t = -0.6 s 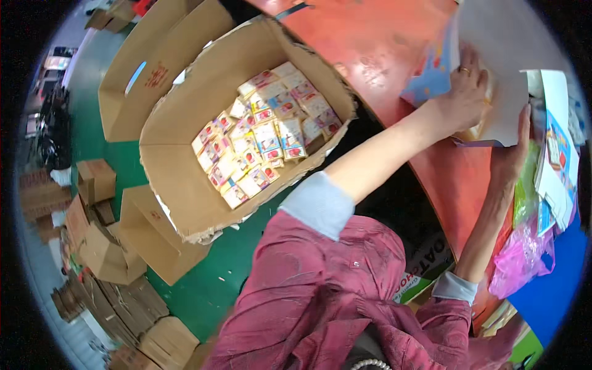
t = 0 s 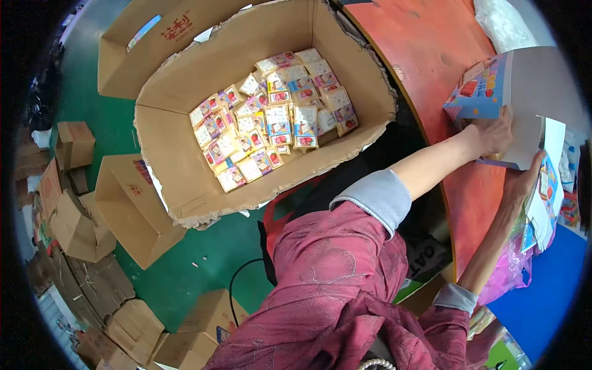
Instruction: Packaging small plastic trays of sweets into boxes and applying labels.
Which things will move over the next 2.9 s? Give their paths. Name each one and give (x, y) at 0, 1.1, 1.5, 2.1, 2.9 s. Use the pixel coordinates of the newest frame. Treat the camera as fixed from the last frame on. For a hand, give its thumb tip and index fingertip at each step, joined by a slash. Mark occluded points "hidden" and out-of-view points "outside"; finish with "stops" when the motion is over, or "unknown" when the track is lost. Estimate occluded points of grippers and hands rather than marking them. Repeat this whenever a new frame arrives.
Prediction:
first stack of sweet trays: (474, 128) (488, 150) stops
second stack of sweet trays: (324, 120) (320, 127) (323, 124) (305, 130) (300, 105)
left hand: (501, 136)/(500, 126) (310, 128)/(299, 129) (313, 113)/(307, 118) (293, 126)/(291, 124) (289, 96)/(294, 91)
right hand: (543, 154)/(531, 136) (340, 109)/(334, 99) (336, 106)/(330, 96) (323, 128)/(321, 117) (307, 109)/(308, 88)

